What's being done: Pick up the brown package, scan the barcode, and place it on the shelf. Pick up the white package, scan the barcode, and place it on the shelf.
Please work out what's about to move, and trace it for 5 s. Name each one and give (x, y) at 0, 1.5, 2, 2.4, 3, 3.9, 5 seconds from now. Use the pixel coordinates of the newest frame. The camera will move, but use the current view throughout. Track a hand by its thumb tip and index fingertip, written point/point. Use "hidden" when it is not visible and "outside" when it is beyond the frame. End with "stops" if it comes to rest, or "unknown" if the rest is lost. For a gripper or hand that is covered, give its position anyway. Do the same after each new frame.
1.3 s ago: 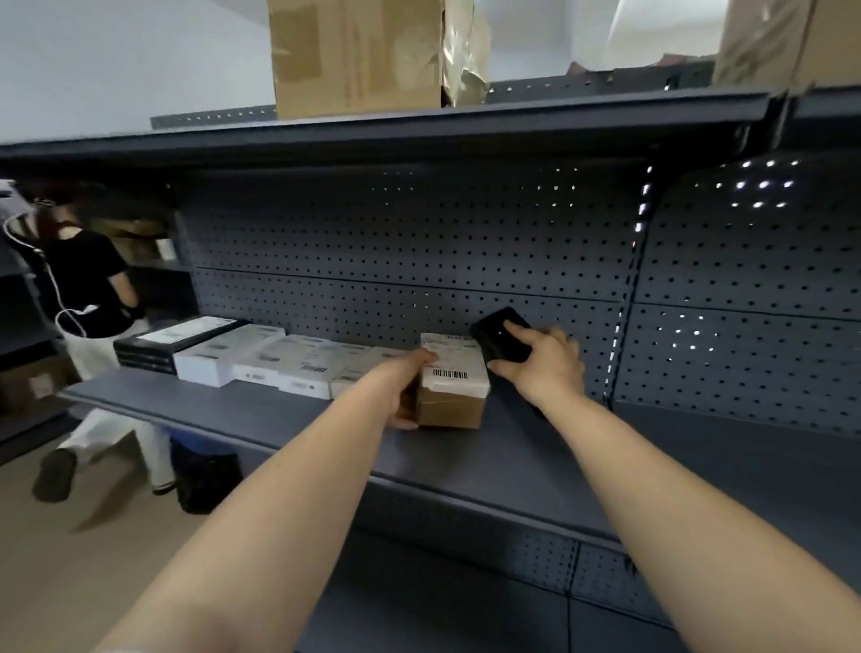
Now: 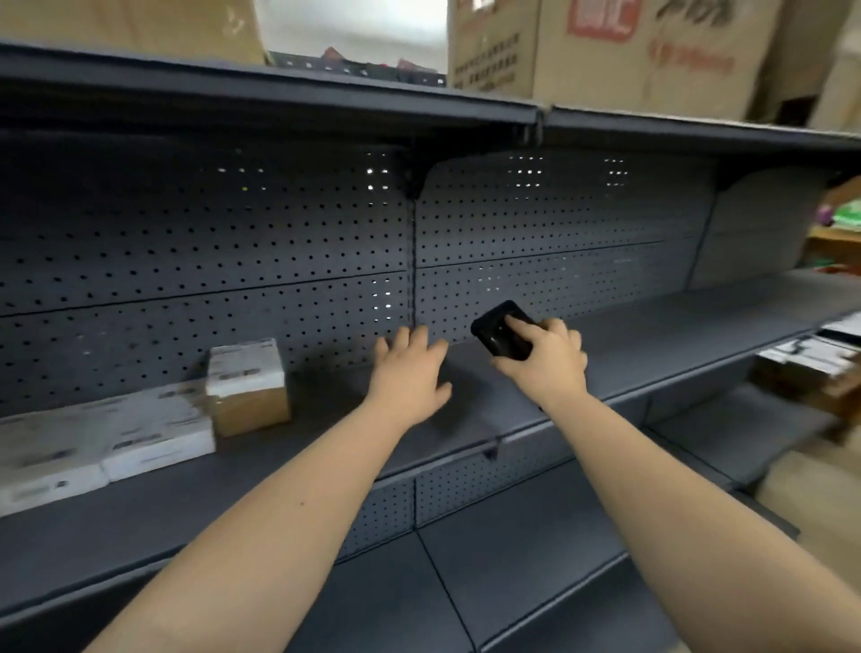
black handheld barcode scanner: (509, 335) outside outside outside outside (773, 304) (775, 301)
flat white package with barcode label: hidden hidden hidden (734, 324) (734, 324) (734, 324) (739, 305)
left hand: (450, 380)/(441, 338) outside outside outside outside (751, 321)/(735, 320) (751, 307)/(737, 309)
right hand: (495, 357)/(508, 314) outside outside outside outside (776, 308)/(766, 301) (780, 304)/(767, 299)

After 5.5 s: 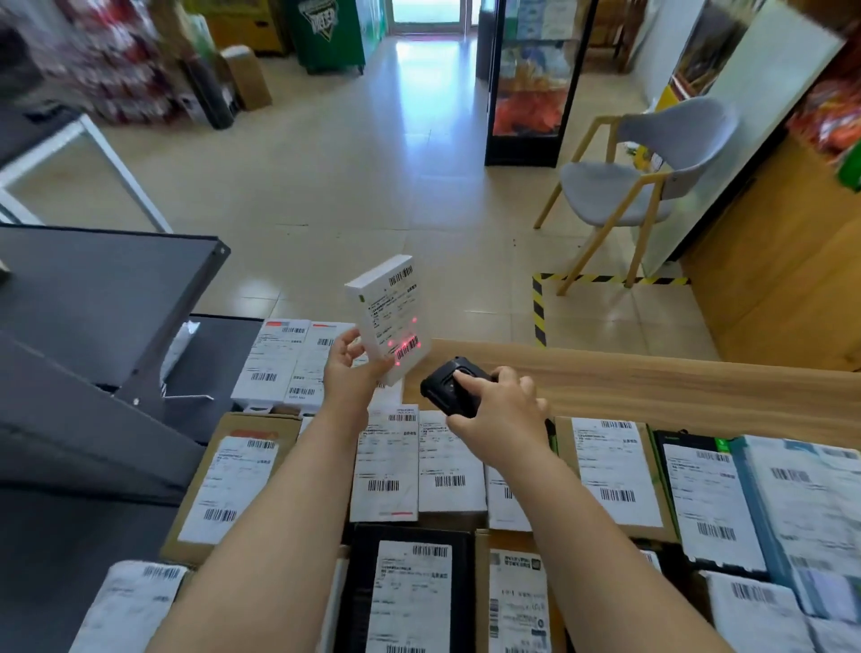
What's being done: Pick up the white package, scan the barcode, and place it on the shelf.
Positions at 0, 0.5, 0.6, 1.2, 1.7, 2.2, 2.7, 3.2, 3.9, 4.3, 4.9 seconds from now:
black handheld barcode scanner: (459, 389) (368, 510) (298, 567) hidden hidden hidden hidden outside outside outside outside
flat white package with barcode label: (390, 319) (224, 502) (150, 602) hidden hidden hidden hidden outside outside outside outside
left hand: (393, 361)/(366, 329) (247, 537)/(224, 528) (175, 641)/(158, 638) unknown
right hand: (451, 408)/(456, 363) (366, 554)/(353, 484) (298, 616)/(281, 539) unknown

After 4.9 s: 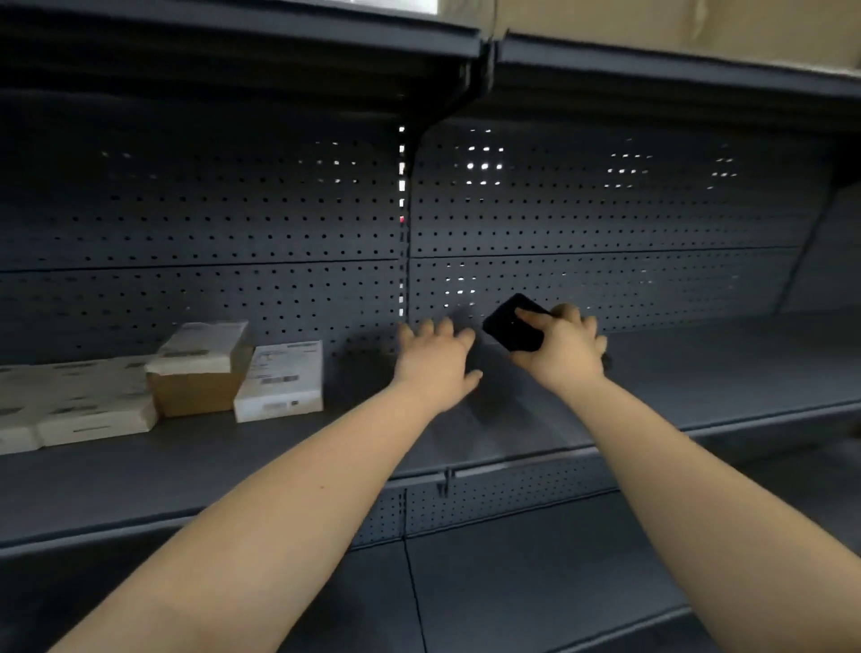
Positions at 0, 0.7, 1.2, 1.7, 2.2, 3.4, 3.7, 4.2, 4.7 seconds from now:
black handheld barcode scanner: (519, 327) outside outside outside outside outside outside outside outside
flat white package with barcode label: hidden hidden hidden (837, 365) (837, 365) (837, 365) (837, 365) (832, 356) (852, 348)
left hand: (479, 369)/(464, 333) outside outside outside outside outside outside/(853, 361) (852, 362)/(818, 361) outside/(846, 356)
right hand: (511, 352)/(519, 306) outside outside outside outside outside outside outside/(859, 343) outside

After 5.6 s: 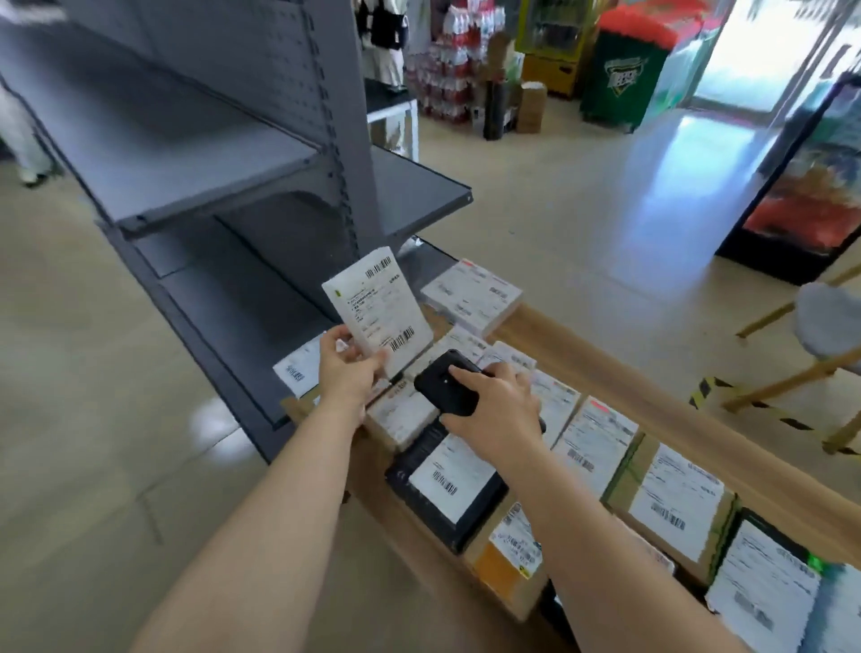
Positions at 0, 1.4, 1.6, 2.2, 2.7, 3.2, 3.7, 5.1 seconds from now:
black handheld barcode scanner: (453, 385) outside outside outside outside outside outside outside
flat white package with barcode label: (378, 311) outside outside outside outside (11, 13) (6, 9) hidden
left hand: (387, 351)/(357, 331) outside outside outside outside (6, 10)/(17, 17) (10, 25)/(24, 12) outside
right hand: (448, 405)/(452, 359) outside outside outside outside outside outside outside

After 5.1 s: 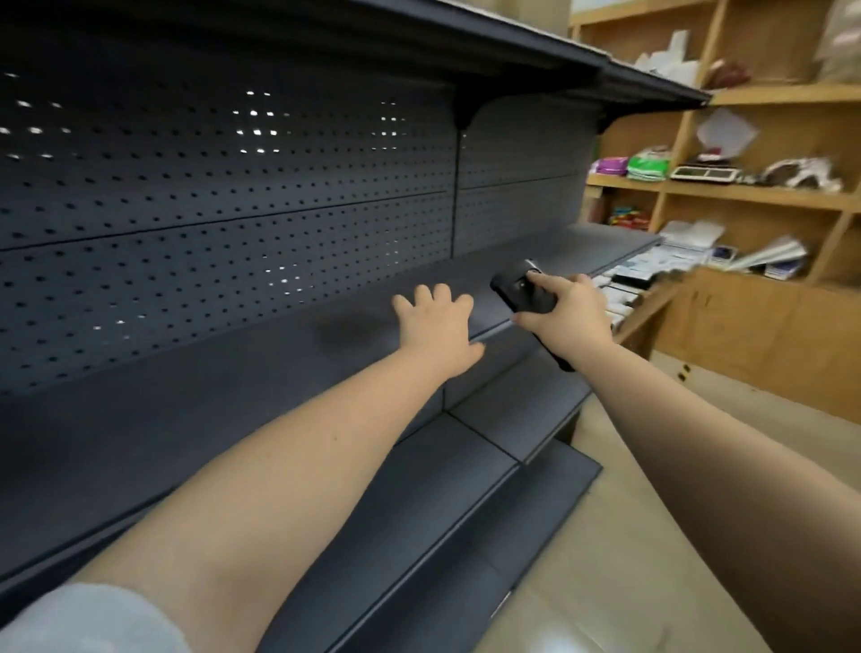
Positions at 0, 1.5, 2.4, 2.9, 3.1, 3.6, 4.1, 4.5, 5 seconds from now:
black handheld barcode scanner: (526, 294) (753, 316) (627, 263) (592, 267) (576, 268) (557, 270) (561, 258) (584, 247) (626, 254)
white package with red mark and hang tab: hidden (530, 286) (530, 286) (530, 286) (530, 286) (529, 284) (536, 267) (567, 255) (632, 273)
left hand: (483, 344)/(461, 306) (719, 317)/(701, 306) (613, 275)/(597, 274) (592, 279)/(579, 281) (574, 283)/(559, 286) (546, 287)/(531, 286) (550, 271)/(534, 267) (584, 260)/(571, 255) (655, 281)/(644, 273)
right hand: (511, 313)/(529, 272) (750, 324)/(750, 311) (632, 268)/(622, 260) (598, 272)/(587, 265) (581, 273)/(571, 266) (560, 276)/(553, 268) (568, 264)/(558, 256) (590, 252)/(579, 245) (632, 259)/(626, 254)

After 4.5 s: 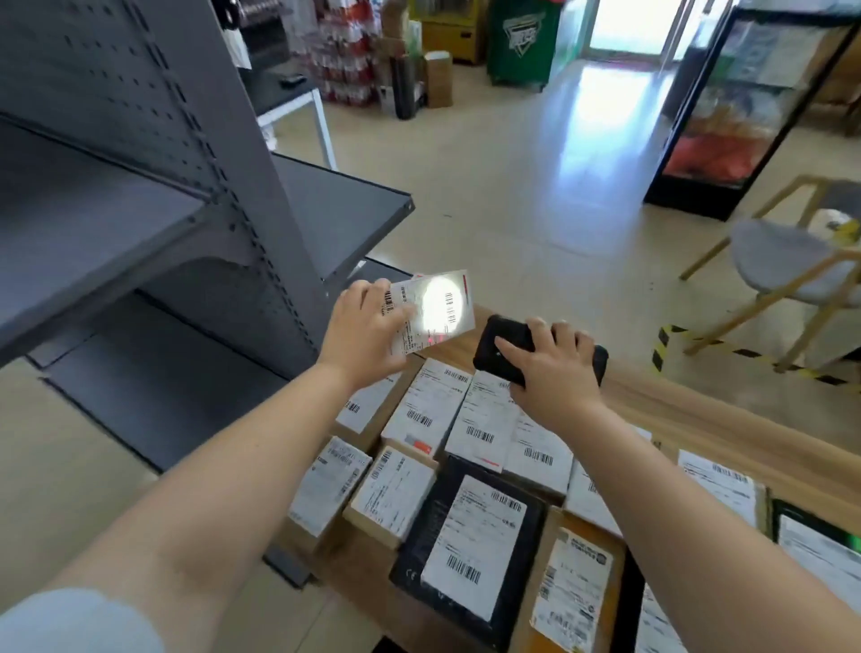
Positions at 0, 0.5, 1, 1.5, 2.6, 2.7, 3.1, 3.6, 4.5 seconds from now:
black handheld barcode scanner: (518, 351) (394, 462) (70, 609) outside outside outside outside outside outside
white package with red mark and hang tab: (426, 312) (250, 475) outside outside outside outside outside outside outside
left hand: (407, 357)/(402, 315) (221, 569)/(205, 502) outside outside outside outside outside outside outside
right hand: (513, 377)/(498, 330) (399, 498)/(361, 451) outside/(37, 618) outside outside outside outside outside outside

